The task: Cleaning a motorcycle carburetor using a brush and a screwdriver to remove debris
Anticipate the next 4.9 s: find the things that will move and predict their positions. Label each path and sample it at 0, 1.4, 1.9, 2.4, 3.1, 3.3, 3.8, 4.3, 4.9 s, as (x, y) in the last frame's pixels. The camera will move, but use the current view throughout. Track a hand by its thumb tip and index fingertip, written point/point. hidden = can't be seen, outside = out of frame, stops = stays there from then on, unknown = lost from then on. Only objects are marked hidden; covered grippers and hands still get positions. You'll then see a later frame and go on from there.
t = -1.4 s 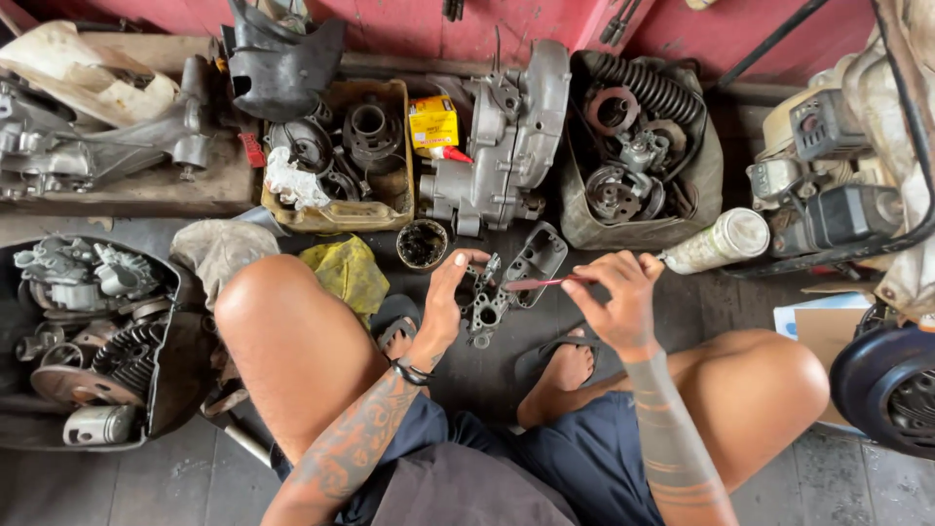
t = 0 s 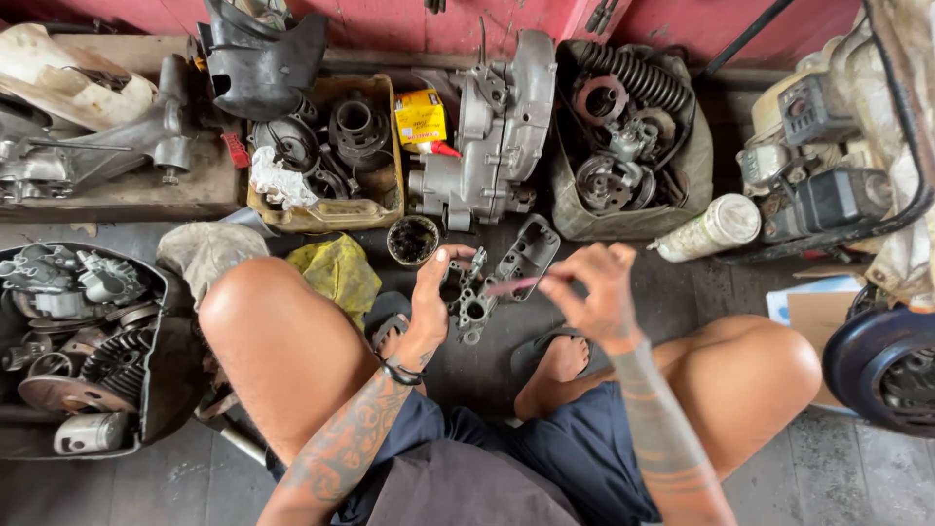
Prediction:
red toothbrush: (526, 282) (508, 303) (497, 314) (537, 266) (502, 307) (527, 276) (515, 281) (512, 290) (512, 298)
right hand: (536, 285)/(549, 280) (524, 294)/(537, 287) (520, 300)/(536, 293) (539, 276)/(552, 267) (530, 287)/(540, 286) (541, 275)/(551, 271) (529, 280)/(540, 276) (527, 284)/(536, 280) (523, 289)/(533, 279)

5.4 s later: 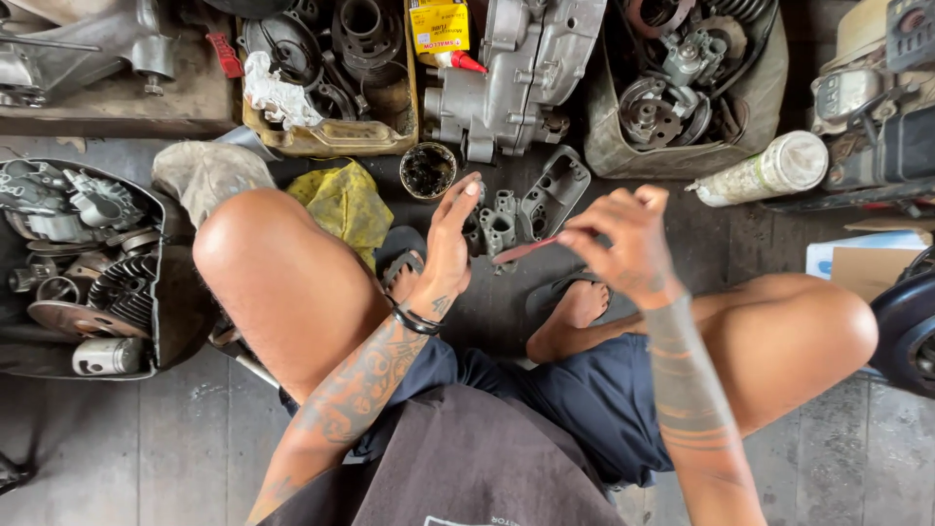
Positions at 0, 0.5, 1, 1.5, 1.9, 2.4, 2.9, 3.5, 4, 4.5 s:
gray metal carburetor body: (495, 229) (486, 224) (478, 202) (477, 200) (476, 195) (476, 198) (481, 197) (472, 197) (440, 188) (450, 192)
red toothbrush: (536, 245) (517, 264) (543, 224) (547, 208) (548, 205) (580, 194) (541, 226) (538, 222) (542, 218) (528, 231)
left hand: (470, 188)/(474, 175) (465, 187)/(462, 173) (459, 176)/(446, 184) (454, 171)/(461, 178) (439, 172)/(462, 180) (440, 174)/(465, 187) (447, 174)/(465, 182) (437, 178)/(454, 179) (404, 173)/(427, 172) (445, 182)/(412, 171)
right hand: (556, 235)/(568, 232) (544, 242)/(561, 238) (571, 208)/(587, 208) (561, 213)/(569, 213) (562, 211)/(568, 206) (588, 203)/(592, 197) (557, 228)/(560, 226) (553, 229)/(552, 236) (553, 232)/(551, 236) (545, 239)/(541, 243)

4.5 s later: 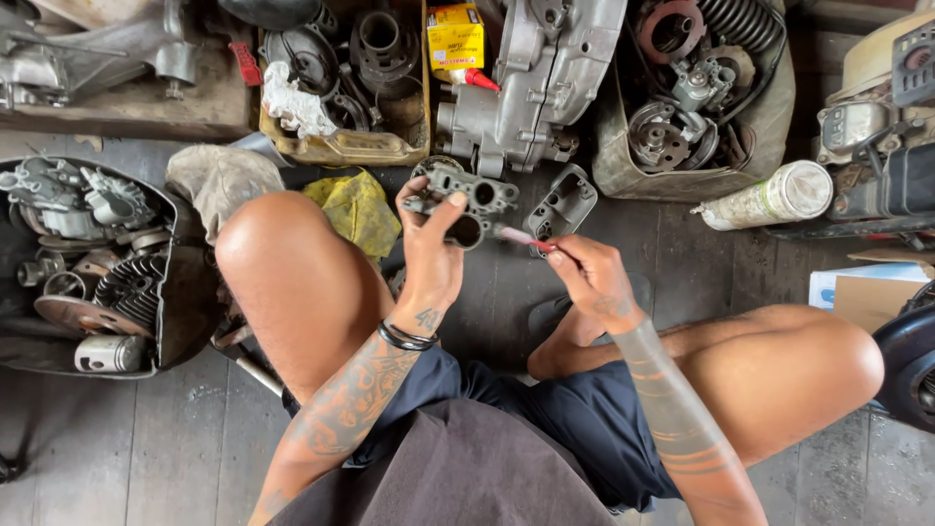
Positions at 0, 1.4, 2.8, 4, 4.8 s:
gray metal carburetor body: (465, 202) (478, 216) (474, 214) (484, 223) (484, 224)
left hand: (460, 192)/(428, 180) (473, 193)/(466, 189) (456, 186)/(453, 188) (474, 189)/(470, 190) (481, 192)/(472, 194)
right hand: (554, 253)/(550, 257) (566, 237)/(569, 231) (562, 240)/(560, 231) (574, 242)/(570, 236) (570, 246)/(565, 242)

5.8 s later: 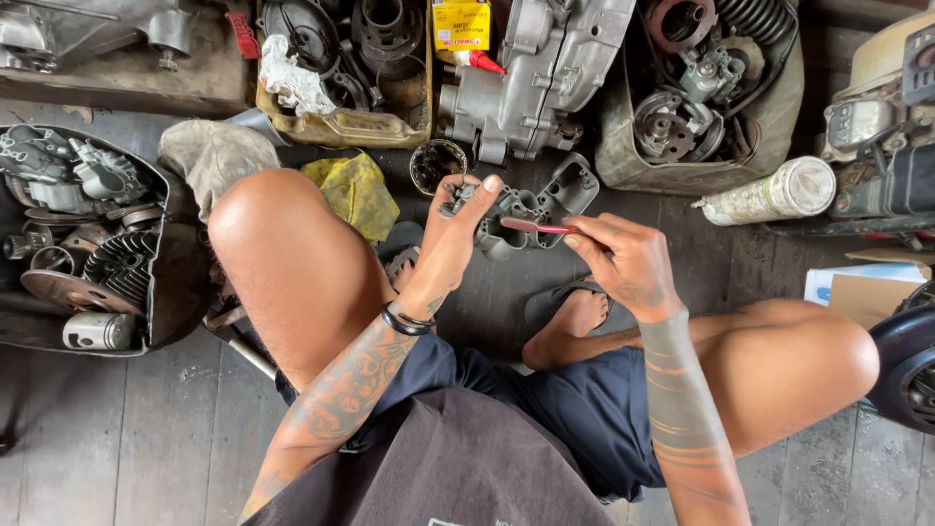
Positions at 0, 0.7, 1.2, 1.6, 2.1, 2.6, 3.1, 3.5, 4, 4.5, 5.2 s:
gray metal carburetor body: (498, 218) (497, 225) (503, 237) (510, 249) (514, 250) (492, 223) (494, 221) (512, 236) (546, 210) (502, 207) (511, 233)
red toothbrush: (546, 228) (559, 232) (594, 219) (569, 232) (569, 246) (602, 232) (647, 204) (569, 206) (609, 207) (689, 180) (619, 201)
left hand: (488, 181)/(480, 187) (502, 196)/(494, 189) (503, 212)/(502, 196) (516, 222)/(516, 210) (548, 254)/(515, 226) (533, 233)/(492, 191) (527, 232)/(487, 190) (517, 216)/(502, 194) (562, 241)/(526, 181) (521, 245)/(506, 169) (522, 241)/(526, 196)
right hand: (576, 237)/(572, 227) (593, 235)/(584, 232) (614, 235)/(606, 233) (598, 241)/(590, 240) (578, 247)/(587, 237) (627, 234)/(624, 224) (664, 216)/(665, 212) (523, 280)/(536, 201) (538, 257)/(564, 207) (670, 222)/(648, 203) (642, 219)/(632, 207)

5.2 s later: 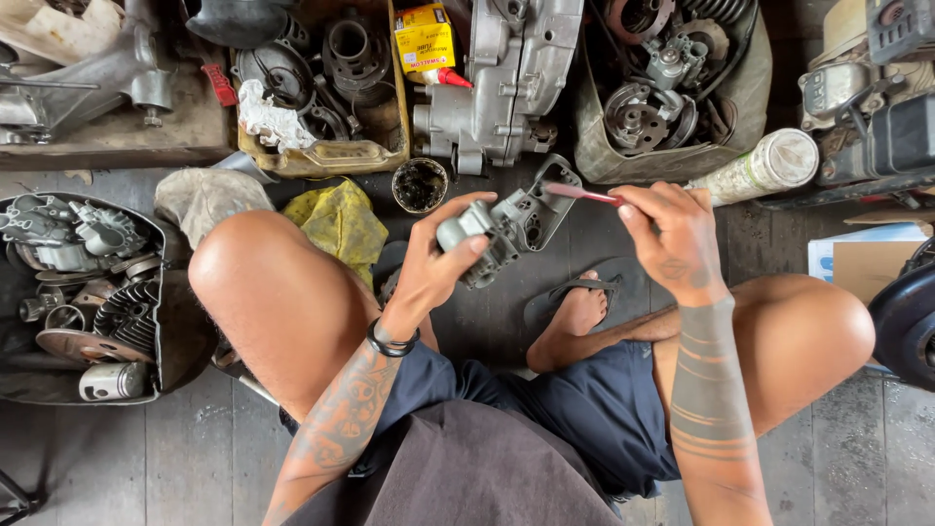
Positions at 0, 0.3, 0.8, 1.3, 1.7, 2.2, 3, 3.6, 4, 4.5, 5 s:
gray metal carburetor body: (482, 240) (468, 231) (471, 236) (478, 216) (470, 207) (479, 214) (461, 217) (488, 246) (482, 258) (482, 244) (476, 208)
red toothbrush: (590, 196) (534, 236) (538, 233) (531, 236) (530, 241) (536, 245) (590, 235) (541, 250) (536, 246) (534, 245) (524, 225)
left hand: (491, 247)/(496, 202) (447, 221)/(483, 187) (490, 249)/(487, 196) (500, 232)/(482, 187) (491, 226)/(465, 175) (499, 233)/(476, 181) (466, 233)/(458, 172) (481, 233)/(498, 205) (480, 228)/(502, 220) (493, 237)/(494, 211) (499, 234)/(472, 189)
right hand: (615, 212)/(604, 200) (554, 246)/(542, 237) (571, 224)/(559, 212) (570, 249)/(560, 240) (560, 269)/(555, 253) (571, 265)/(562, 244) (630, 267)/(610, 251) (589, 240)/(573, 232) (575, 240)/(561, 235) (574, 244)/(562, 239) (557, 251)/(545, 249)

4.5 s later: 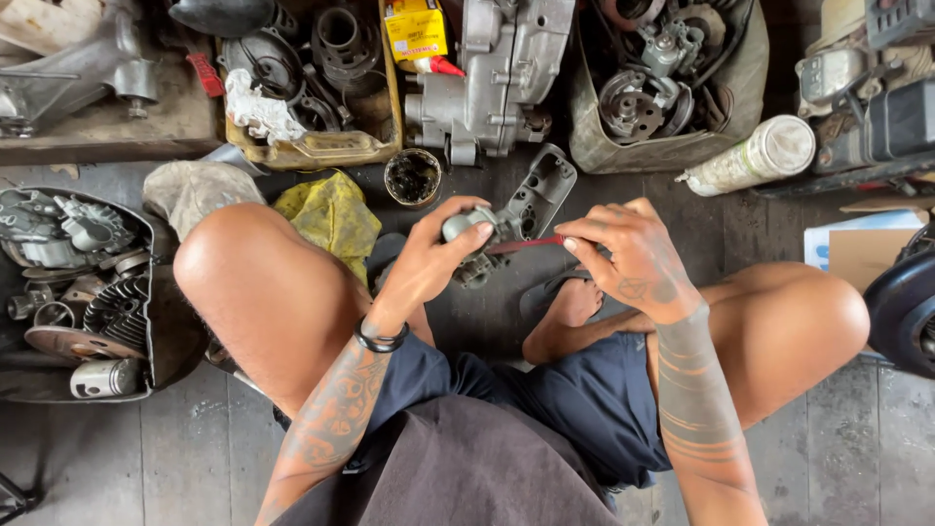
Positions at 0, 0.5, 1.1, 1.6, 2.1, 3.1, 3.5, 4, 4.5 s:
gray metal carburetor body: (479, 243) (474, 206) (469, 204) (472, 210) (468, 210) (467, 211) (480, 230) (480, 236) (471, 245)
red toothbrush: (532, 243) (522, 223) (514, 240) (508, 227) (520, 221) (513, 240) (540, 214) (542, 219) (539, 231)
left hand: (490, 235)/(491, 209) (497, 232)/(469, 187) (494, 227)/(461, 185) (496, 234)/(456, 187) (493, 238)/(447, 188) (487, 231)/(454, 187) (496, 238)/(466, 196) (493, 236)/(472, 204) (480, 232)/(476, 204)
right hand: (572, 242)/(560, 237) (555, 249)/(543, 246) (537, 260)/(531, 260) (526, 259)/(523, 254) (539, 256)/(532, 256) (545, 260)/(533, 252) (564, 222)/(561, 207) (572, 215)/(572, 205) (565, 228)/(562, 222)

